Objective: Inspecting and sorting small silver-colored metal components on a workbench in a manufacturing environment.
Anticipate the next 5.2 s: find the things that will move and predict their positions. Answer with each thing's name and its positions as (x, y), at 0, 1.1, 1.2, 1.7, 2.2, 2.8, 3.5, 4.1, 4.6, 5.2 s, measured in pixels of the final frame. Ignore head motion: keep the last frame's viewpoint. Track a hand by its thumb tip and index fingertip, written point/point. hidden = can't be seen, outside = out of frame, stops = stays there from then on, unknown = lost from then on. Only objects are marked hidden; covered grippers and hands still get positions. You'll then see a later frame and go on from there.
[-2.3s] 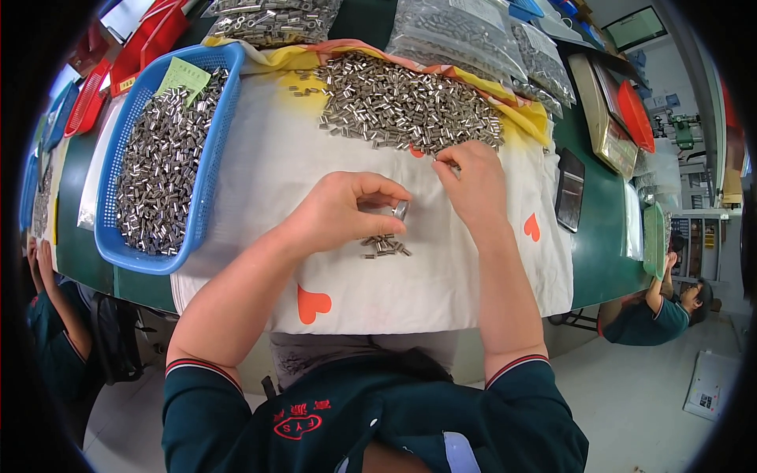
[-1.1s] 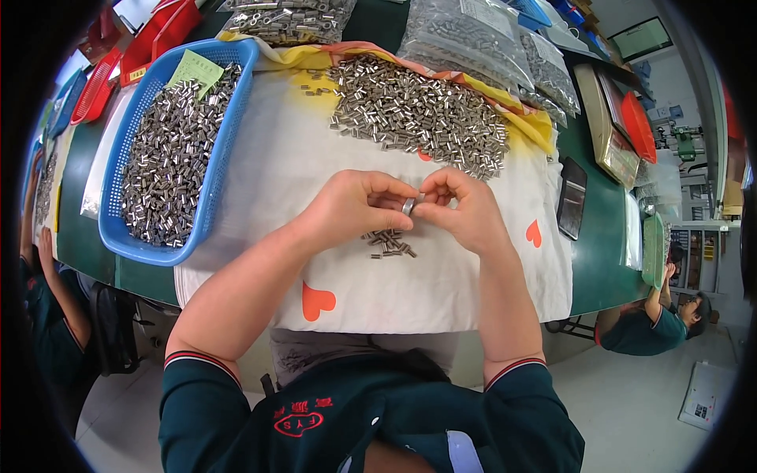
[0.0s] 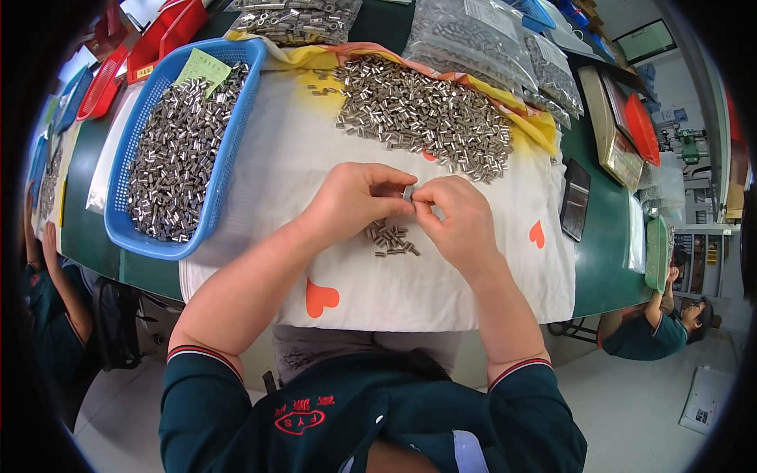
round metal ring gauge: (409, 193) (409, 197) (406, 192) (407, 191) (415, 209) (406, 191) (402, 186) (411, 219) (408, 195) (408, 194)
small silver cylinder: hidden hidden (438, 173) (411, 195) hidden hidden hidden hidden hidden hidden
left hand: (406, 208)/(408, 184) (408, 213)/(413, 189) (407, 209)/(412, 186) (405, 206)/(408, 182) (411, 226)/(414, 202) (405, 206)/(409, 183) (403, 203)/(408, 180) (405, 237)/(413, 211) (406, 209)/(411, 184) (408, 209)/(409, 184)
right hand: (422, 202)/(422, 197) (457, 176)/(455, 173) (448, 181)/(445, 178) (420, 202)/(421, 196) (445, 180)/(445, 172) (426, 197)/(424, 190) (424, 198)/(422, 191) (456, 172)/(457, 168) (424, 201)/(421, 194) (420, 203)/(422, 197)

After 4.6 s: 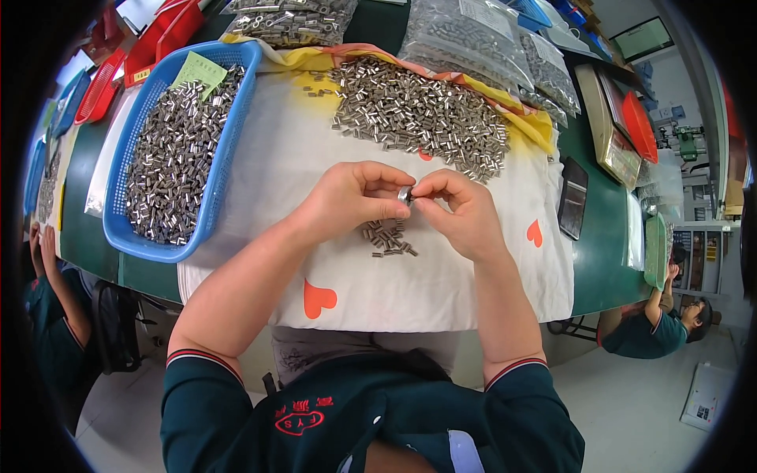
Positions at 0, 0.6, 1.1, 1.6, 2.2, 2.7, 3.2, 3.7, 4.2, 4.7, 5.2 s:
round metal ring gauge: (405, 195) (405, 194) (414, 228) (406, 191) (402, 194) (409, 215) (403, 185) (401, 196) (402, 193) (401, 187) (405, 210)
left hand: (403, 209)/(408, 184) (405, 209)/(406, 184) (409, 246)/(413, 218) (404, 206)/(409, 183) (402, 209)/(406, 186) (405, 233)/(411, 206) (402, 200)/(405, 178) (403, 210)/(404, 186) (400, 210)/(405, 186) (400, 203)/(403, 180) (403, 225)/(407, 201)
right hand: (421, 201)/(418, 194) (417, 203)/(419, 197) (440, 169)/(445, 164) (423, 197)/(422, 187) (417, 206)/(419, 197) (431, 160)/(431, 156) (420, 194)/(418, 185) (418, 203)/(418, 190) (424, 167)/(424, 164) (416, 197)/(415, 190) (437, 184)/(439, 179)

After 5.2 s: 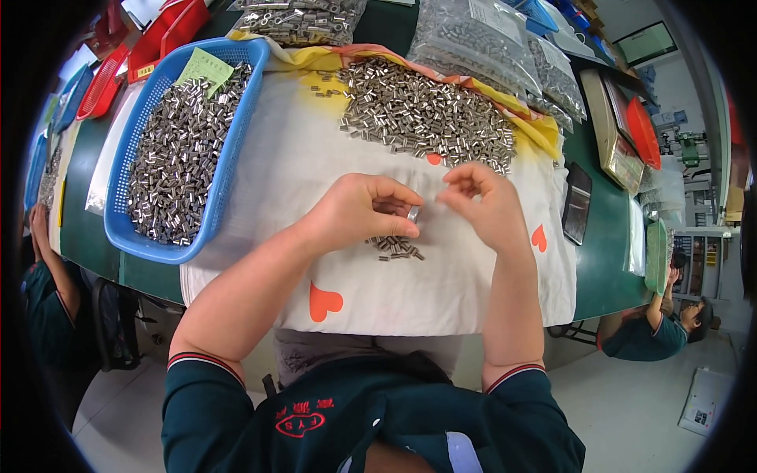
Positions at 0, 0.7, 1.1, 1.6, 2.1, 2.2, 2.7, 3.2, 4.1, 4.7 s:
round metal ring gauge: (413, 214) (411, 206) (411, 196) (414, 203) (414, 220) (412, 214) (408, 191) (411, 205) (406, 189) (416, 224)
left hand: (411, 229)/(415, 204) (407, 224)/(415, 200) (409, 211)/(414, 188) (410, 216)/(415, 193) (413, 238)/(416, 212) (411, 231)/(416, 206) (407, 206)/(412, 182) (411, 220)/(414, 197) (406, 203)/(410, 180) (411, 237)/(417, 210)
right hand: (445, 188)/(447, 183) (447, 178)/(448, 176) (425, 207)/(422, 194) (423, 211)/(426, 204) (431, 163)/(432, 158) (434, 168)/(435, 163) (423, 203)/(420, 197) (429, 202)/(427, 190) (421, 201)/(423, 192) (431, 159)/(431, 155)

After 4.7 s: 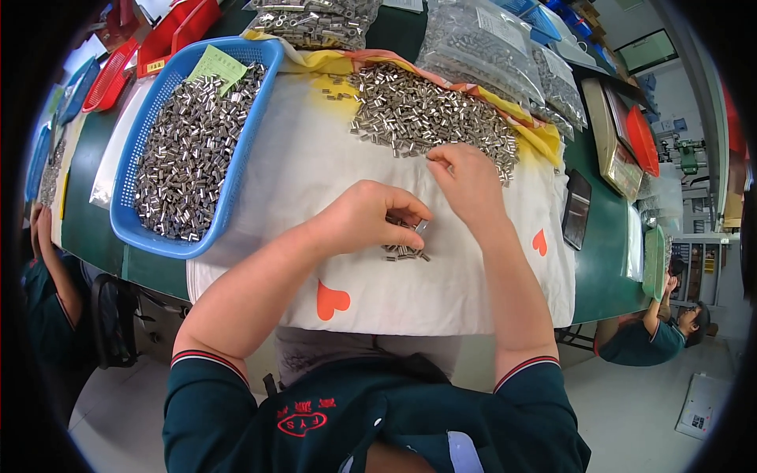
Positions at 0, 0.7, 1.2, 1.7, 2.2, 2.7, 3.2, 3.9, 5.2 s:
round metal ring gauge: (421, 227) (413, 195) (415, 207) (417, 211) (415, 194) (419, 218) (415, 198) stops
small silver cylinder: hidden hidden hidden hidden hidden hidden (427, 180) (416, 201) hidden
left hand: (417, 239)/(422, 213) (413, 208)/(418, 187) (416, 220)/(417, 199) (417, 230)/(422, 207) (413, 209)/(417, 187) (417, 231)/(420, 205) (413, 214)/(419, 192) (411, 209)/(414, 188) (410, 209)/(412, 187)
right hand: (436, 165)/(436, 160) (427, 207)/(426, 198) (430, 211)/(432, 201) (422, 175)/(423, 168) (427, 207)/(426, 200) (435, 187)/(435, 185) (428, 184)/(430, 179) (426, 209)/(427, 198) (424, 208)/(426, 201)

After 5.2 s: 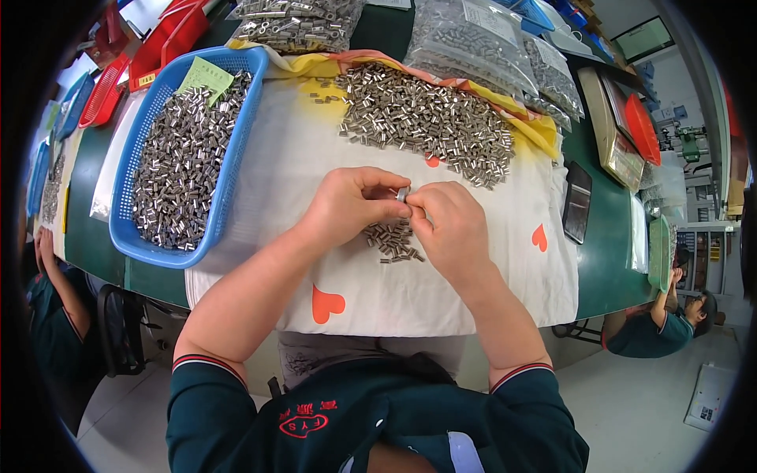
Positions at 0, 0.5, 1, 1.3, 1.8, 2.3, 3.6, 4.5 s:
round metal ring gauge: (403, 195) (407, 207) (404, 192) (405, 197) (407, 209) (408, 202) (412, 225) (392, 203)
small silver cylinder: hidden hidden hidden hidden (451, 164) (415, 204) hidden hidden
left hand: (402, 208)/(404, 186) (407, 222)/(409, 200) (403, 205)/(406, 185) (403, 211)/(405, 190) (407, 224)/(408, 201) (406, 215)/(410, 192) (412, 243)/(418, 220) (389, 215)/(396, 186)
right hand: (416, 206)/(417, 199) (434, 165)/(434, 159) (422, 201)/(417, 195) (419, 207)/(419, 201) (455, 172)/(455, 168) (425, 211)/(425, 203) (444, 166)/(442, 162) (411, 213)/(413, 206)

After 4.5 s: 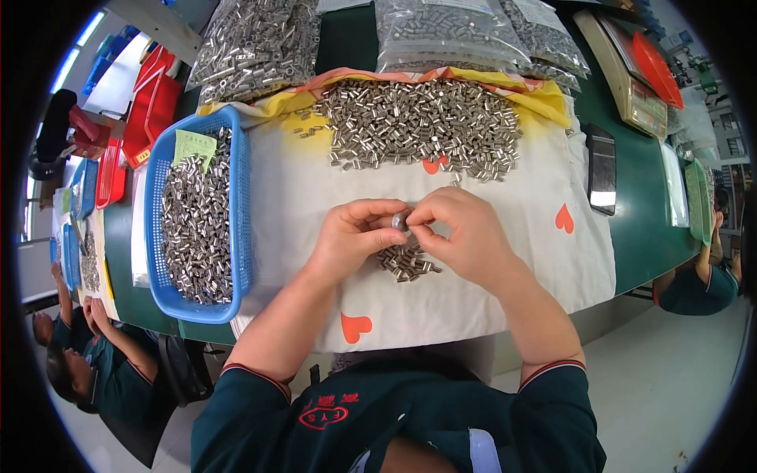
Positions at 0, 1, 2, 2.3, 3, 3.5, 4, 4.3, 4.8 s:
round metal ring gauge: (400, 221) (437, 263) (415, 253) (423, 246) (401, 209) (404, 217) (411, 246) (413, 247) (408, 218)
small silver cylinder: hidden hidden hidden hidden (418, 185) (411, 219) hidden hidden hidden
small silver cylinder: hidden hidden hidden hidden hidden hidden hidden (425, 182) (413, 221)
left hand: (399, 234)/(401, 203) (432, 280)/(438, 250) (416, 272)/(421, 244) (423, 262)/(426, 237) (398, 220)/(404, 194) (405, 234)/(411, 203) (407, 260)/(415, 231) (410, 267)/(420, 236) (405, 237)/(410, 206)
right hand: (419, 230)/(418, 223) (432, 121)/(441, 86) (450, 201)/(451, 198) (438, 250)/(438, 243) (426, 195)/(425, 190) (422, 222)/(421, 216) (439, 209)/(436, 198) (437, 187)/(431, 180) (421, 225)/(419, 220)

